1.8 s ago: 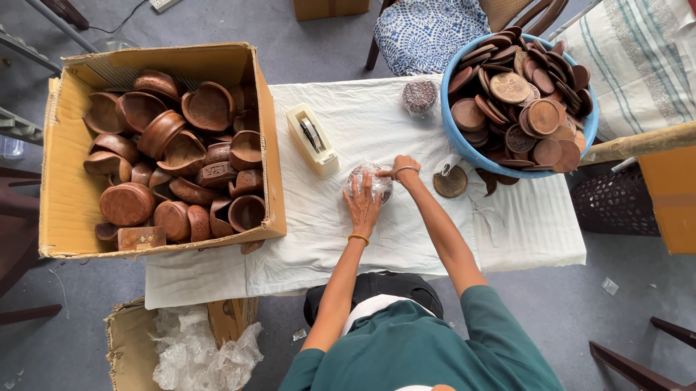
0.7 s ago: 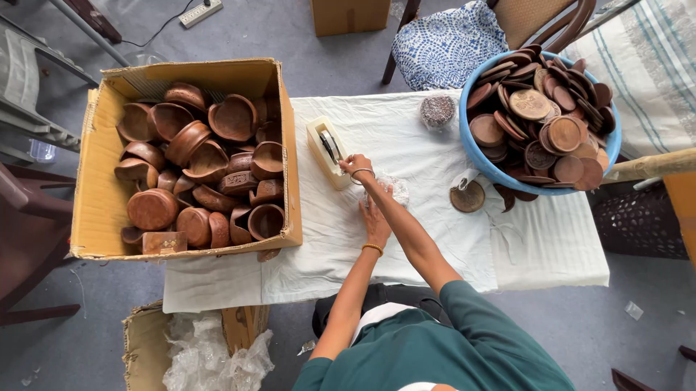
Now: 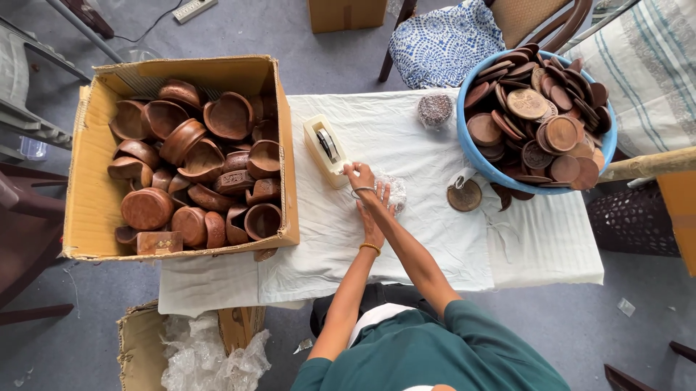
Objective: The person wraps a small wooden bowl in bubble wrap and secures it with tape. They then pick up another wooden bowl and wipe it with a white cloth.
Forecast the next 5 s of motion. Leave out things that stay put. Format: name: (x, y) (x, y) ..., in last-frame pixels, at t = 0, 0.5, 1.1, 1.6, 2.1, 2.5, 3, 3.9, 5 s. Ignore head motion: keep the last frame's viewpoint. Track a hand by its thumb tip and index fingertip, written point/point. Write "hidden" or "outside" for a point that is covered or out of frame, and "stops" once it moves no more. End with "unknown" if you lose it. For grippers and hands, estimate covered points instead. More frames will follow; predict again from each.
bubble-wrapped wooden bowl: (387, 194) (386, 192) (391, 193) (382, 197) (375, 194) (375, 197) (377, 198) stops
left hand: (393, 203)/(388, 182) (394, 203)/(387, 183) (395, 205)/(382, 186) (378, 191)/(379, 181) (381, 185)/(381, 179) (381, 190)/(382, 184) (378, 190)/(378, 185) (377, 190)/(375, 188) (370, 189)/(364, 192)
right hand: (344, 165)/(345, 171) (346, 175)/(350, 183) (356, 177)/(365, 180) (390, 179)/(385, 176) (390, 185)/(386, 179) (391, 186)/(384, 182) (391, 189)/(384, 184) (384, 196)/(381, 189) (393, 200)/(386, 193)

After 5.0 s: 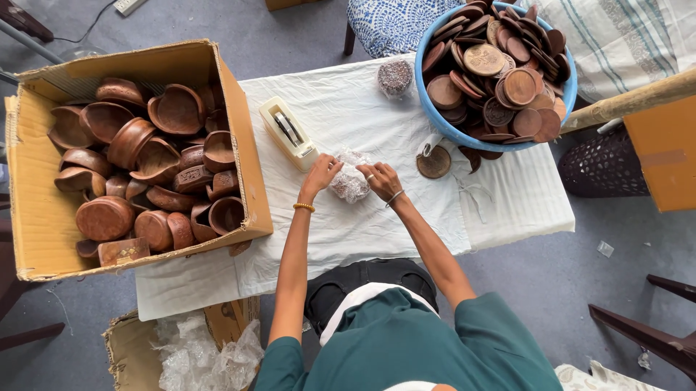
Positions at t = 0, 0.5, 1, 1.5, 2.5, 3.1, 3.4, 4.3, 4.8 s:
bubble-wrapped wooden bowl: (350, 177) (351, 175) (351, 176) (355, 173) (356, 174) (362, 96) (358, 72) (352, 66) (353, 81)
left hand: (343, 163)/(338, 167) (344, 171)/(334, 166) (343, 172)/(329, 157) (342, 170)/(331, 162) (333, 183)/(321, 176) (341, 190)/(332, 177) (341, 186)/(333, 173) (338, 187)/(332, 173) (340, 192)/(333, 178)
right hand: (366, 171)/(358, 165) (358, 179)/(353, 176) (363, 188)/(355, 179) (365, 172)/(383, 164) (358, 176)/(379, 164) (366, 106)/(363, 77) (359, 69)/(347, 47) (350, 79)/(337, 55) (361, 135)/(353, 115)

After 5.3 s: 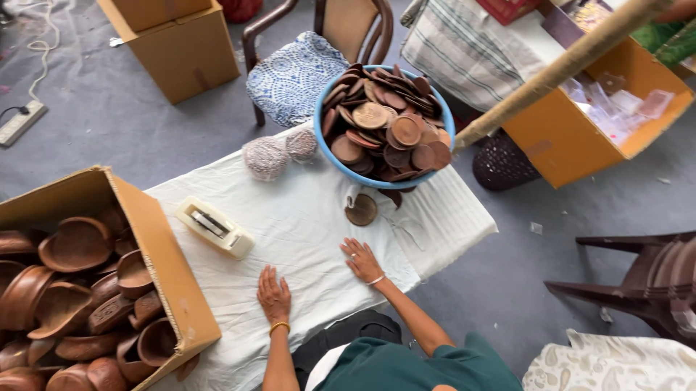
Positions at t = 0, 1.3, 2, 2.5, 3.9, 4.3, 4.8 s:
heart-shaped wooden bowl: (75, 244) (75, 244) (75, 244) (22, 246) (277, 239) stops
small white cloth: (355, 194) (355, 194) (355, 194) (355, 194) (355, 194) (344, 200) (302, 215)
left hand: (282, 277)/(272, 265) (99, 321)/(73, 332) (76, 268)/(77, 267) (37, 249)/(33, 254) (288, 283)/(281, 262) (292, 282)/(284, 261) (289, 266)/(257, 246)
right hand: (346, 260)/(340, 243) (337, 273)/(333, 273) (336, 256)/(335, 254) (334, 255)/(331, 253) (332, 257)/(329, 255) (337, 217)/(340, 201) (299, 229)/(300, 225)

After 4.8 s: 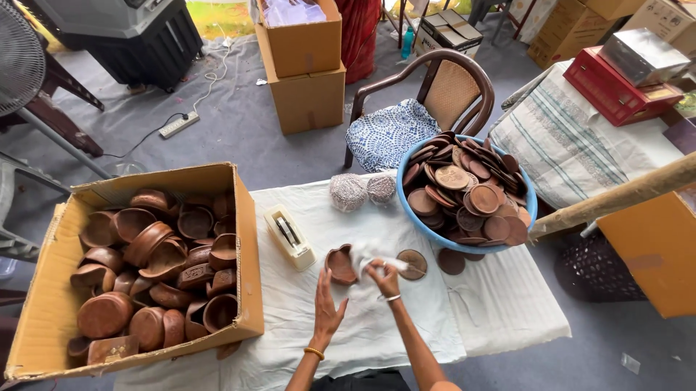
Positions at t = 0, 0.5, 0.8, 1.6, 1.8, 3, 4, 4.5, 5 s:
heart-shaped wooden bowl: (343, 264) (343, 264) (343, 264) (343, 264) (343, 264) (348, 270) (356, 299) (357, 296) (365, 295)
small white cloth: (372, 257) (369, 296) (374, 283) (363, 280) (360, 280) (407, 268) (356, 292) (361, 292) (376, 279)
left hand: (349, 299)/(329, 270) (359, 304)/(358, 291) (363, 265)/(359, 256) (373, 303)/(365, 269) (366, 295)/(358, 272) (365, 281)/(360, 278) (366, 287)/(369, 291) (361, 294)/(363, 285) (357, 285)/(363, 283)
right hand: (367, 268)/(368, 265) (376, 285)/(387, 265) (401, 259)/(410, 249) (364, 299)/(363, 262) (363, 291)/(366, 263) (399, 267)/(397, 269) (364, 285)/(359, 277) (369, 275)/(360, 272) (382, 274)/(373, 262)

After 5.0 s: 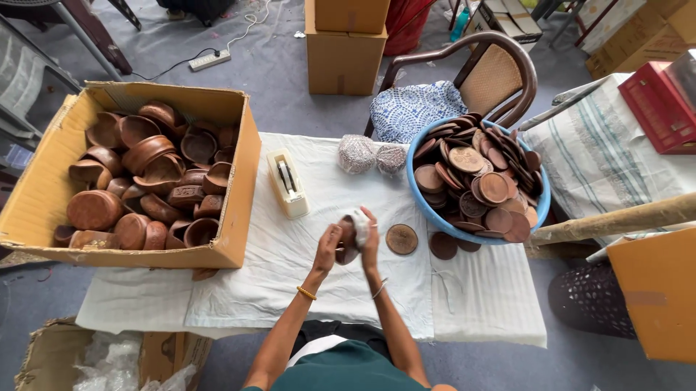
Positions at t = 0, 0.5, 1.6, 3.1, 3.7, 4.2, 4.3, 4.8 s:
heart-shaped wooden bowl: (346, 240) (336, 231) (336, 230) (344, 237) (335, 237) (341, 246) (333, 240) (328, 233)
small white cloth: (359, 225) (344, 219) (343, 216) (373, 231) (362, 228) (355, 240) (345, 240) (335, 231)
left hand: (339, 229)/(347, 229) (328, 222)/(336, 220) (322, 222)/(329, 220) (330, 235)/(331, 234) (342, 249)/(333, 229) (347, 255)/(329, 240) (349, 259)/(334, 228) (342, 239)/(330, 206)
right hand: (366, 221)/(360, 209) (351, 225)/(352, 206) (350, 213)/(349, 195) (373, 226)/(359, 224) (372, 222)/(360, 216) (367, 225)/(355, 235) (358, 231)/(353, 236) (341, 229)/(341, 216)

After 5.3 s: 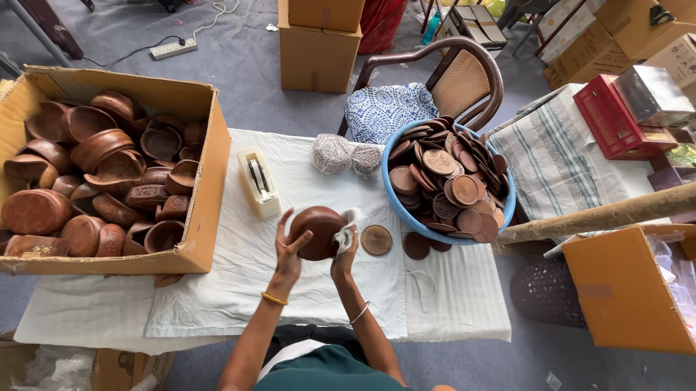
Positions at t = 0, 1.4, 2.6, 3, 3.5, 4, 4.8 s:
heart-shaped wooden bowl: (316, 232) (312, 221) (323, 254) (338, 226) (322, 232) (306, 236) (308, 243)
small white cloth: (347, 231) (323, 236) (328, 234) (352, 246) (321, 246) (310, 238) (310, 257)
left hand: (310, 235)/(293, 209) (300, 225)/(310, 226) (320, 245)/(326, 243) (316, 238)/(327, 232) (305, 238)/(323, 235) (281, 237)/(307, 226) (297, 244)/(312, 244)
right hand: (352, 230)/(342, 221) (319, 233)/(333, 212) (338, 224)/(330, 217) (360, 232)/(341, 221) (325, 244)/(327, 241) (305, 255)/(300, 239) (305, 256)/(302, 245)

